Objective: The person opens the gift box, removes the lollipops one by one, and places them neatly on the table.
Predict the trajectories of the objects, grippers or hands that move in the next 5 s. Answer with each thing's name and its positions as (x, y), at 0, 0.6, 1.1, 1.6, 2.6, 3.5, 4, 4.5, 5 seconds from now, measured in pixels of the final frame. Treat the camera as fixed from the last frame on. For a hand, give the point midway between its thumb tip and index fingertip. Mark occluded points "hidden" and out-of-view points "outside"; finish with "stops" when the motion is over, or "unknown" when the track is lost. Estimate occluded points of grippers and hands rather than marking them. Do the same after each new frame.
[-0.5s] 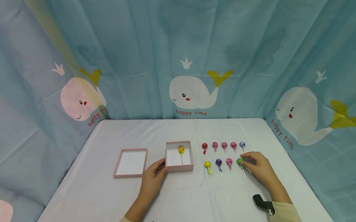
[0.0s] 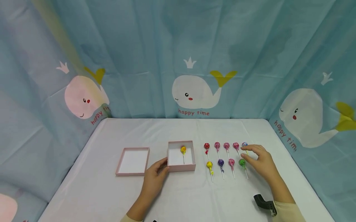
right hand: (239, 153) (217, 141) (196, 138) (184, 143) (179, 151) (175, 153) (174, 154) (173, 151) (174, 146)

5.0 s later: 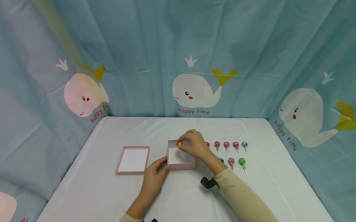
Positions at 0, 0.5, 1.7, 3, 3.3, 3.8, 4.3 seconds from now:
yellow and red lollipop: (179, 144) (186, 142) (218, 144) (253, 150) (254, 153) (251, 157) (250, 159)
right hand: (174, 145) (181, 142) (215, 144) (251, 150) (251, 153) (249, 157) (248, 159)

